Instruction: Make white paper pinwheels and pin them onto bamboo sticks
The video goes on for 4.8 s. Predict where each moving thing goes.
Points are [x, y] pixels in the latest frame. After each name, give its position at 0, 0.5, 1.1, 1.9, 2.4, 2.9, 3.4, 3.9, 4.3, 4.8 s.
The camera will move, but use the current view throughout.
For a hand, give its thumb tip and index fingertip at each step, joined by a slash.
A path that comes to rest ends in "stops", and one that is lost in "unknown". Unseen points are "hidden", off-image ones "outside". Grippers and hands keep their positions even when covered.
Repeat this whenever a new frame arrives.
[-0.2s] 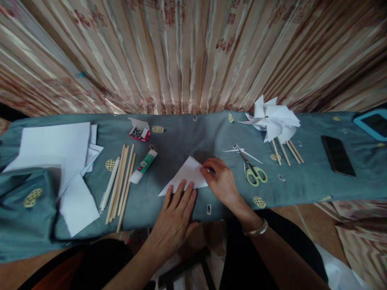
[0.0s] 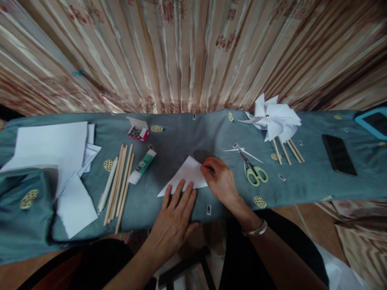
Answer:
square sheet of white paper: [187, 176] [187, 175] [187, 175] [191, 176] [194, 177] [194, 180] [197, 176] [190, 197] [195, 210] [183, 167]
left hand: [198, 219]/[197, 192] [198, 217]/[196, 190] [201, 218]/[196, 189] [187, 221]/[188, 194] [177, 228]/[177, 202] [176, 215]/[174, 192] [201, 205]/[181, 171] [203, 205]/[199, 191] [197, 209]/[202, 203] [215, 199]/[207, 184]
right hand: [204, 167]/[201, 169] [205, 166]/[202, 170] [204, 165]/[202, 169] [217, 178]/[222, 162] [232, 177]/[227, 163] [213, 183]/[212, 170] [218, 198]/[212, 189] [221, 184]/[214, 177] [224, 182]/[221, 178] [220, 182]/[219, 177]

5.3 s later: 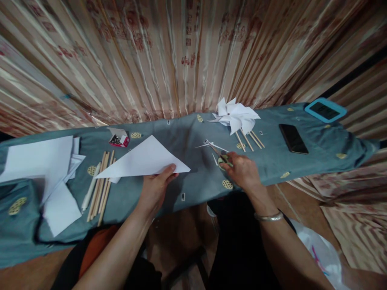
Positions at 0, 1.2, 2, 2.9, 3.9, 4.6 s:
square sheet of white paper: [147, 160] [157, 153] [164, 153] [165, 154] [169, 156] [174, 157]
green-handled scissors: [222, 159] [213, 168] [203, 185] [204, 184] stops
left hand: [178, 165]/[170, 158] [180, 158]/[174, 154] [187, 163]/[182, 159] [188, 163]/[183, 160] [192, 167]/[187, 158] [197, 169]/[192, 166]
right hand: [223, 162]/[225, 156] [215, 175]/[210, 167] [206, 196]/[195, 184] [203, 192]/[195, 183] [200, 192]/[195, 184] [202, 186]/[195, 185]

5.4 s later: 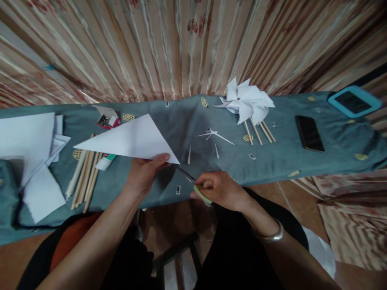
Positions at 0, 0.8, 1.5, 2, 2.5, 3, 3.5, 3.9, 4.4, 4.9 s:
square sheet of white paper: [138, 140] [143, 164] [147, 182] [165, 163] [157, 168] [155, 177] [149, 175] [143, 173] [146, 172] [147, 171]
green-handled scissors: [196, 186] [231, 148] [227, 152] stops
left hand: [174, 156]/[164, 150] [165, 188]/[159, 182] [167, 216]/[161, 202] [149, 182]/[112, 150] [148, 186]/[159, 184] [138, 200]/[150, 194] [134, 189]/[140, 182] [147, 198]/[157, 180] [163, 204]/[160, 179] unknown
right hand: [192, 191]/[198, 190] [231, 155]/[239, 150] [159, 161]/[155, 162] [167, 154]/[164, 139] [181, 162]/[172, 160] [172, 186]/[164, 186] [167, 176]/[172, 182] [164, 168]/[165, 169] stops

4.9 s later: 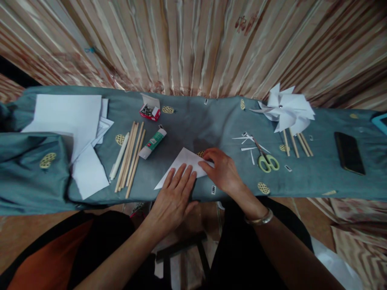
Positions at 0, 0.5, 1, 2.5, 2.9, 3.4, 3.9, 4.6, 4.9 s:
square sheet of white paper: [183, 164] [184, 164] [187, 166] [194, 164] [192, 164] [192, 166] [194, 163] [196, 149] [189, 132]
right hand: [201, 162]/[203, 163] [198, 173]/[200, 155] [206, 173]/[206, 154] [228, 165]/[216, 155] [212, 165]/[208, 155] [216, 165]/[211, 165] [233, 167]/[226, 166] [265, 159]/[267, 153] [266, 162]/[267, 158]

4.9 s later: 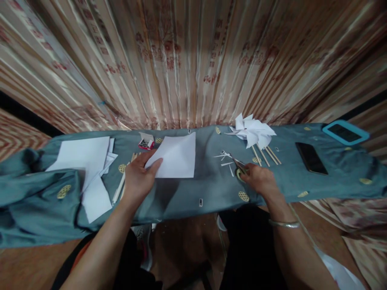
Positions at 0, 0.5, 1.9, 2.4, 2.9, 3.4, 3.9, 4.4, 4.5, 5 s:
square sheet of white paper: [175, 157] [175, 146] [179, 147] [182, 147] stops
green-handled scissors: [241, 168] [224, 158] [210, 183] stops
left hand: [162, 159]/[160, 153] [169, 154]/[167, 149] [171, 154]/[167, 149] [174, 156]/[169, 150] stops
right hand: [243, 174]/[245, 171] [225, 163]/[221, 157] [210, 193]/[200, 186] [211, 192]/[199, 186] [209, 194]/[200, 187] [211, 193]/[200, 186] [211, 193]/[200, 185] [211, 192]/[201, 186] [210, 194]/[201, 187] [208, 198]/[201, 187]

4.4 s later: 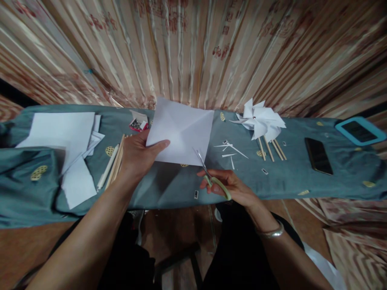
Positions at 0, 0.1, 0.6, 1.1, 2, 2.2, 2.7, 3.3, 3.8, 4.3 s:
square sheet of white paper: [181, 132] [180, 132] [180, 134] [183, 138] [185, 141] [187, 142] [189, 145] stops
left hand: [170, 141]/[165, 136] [170, 141]/[165, 136] [169, 141]/[164, 137] [171, 144]/[167, 138] [176, 147]/[171, 140] [177, 149]/[173, 142] [179, 151]/[175, 145] stops
right hand: [209, 188]/[197, 179] [208, 189]/[198, 179] [205, 193]/[197, 179] [204, 192]/[197, 179] [205, 191]/[206, 186] [205, 192]/[206, 186] [205, 192]/[201, 184] [203, 193]/[206, 188] [203, 193]/[203, 187] [203, 195]/[203, 188]

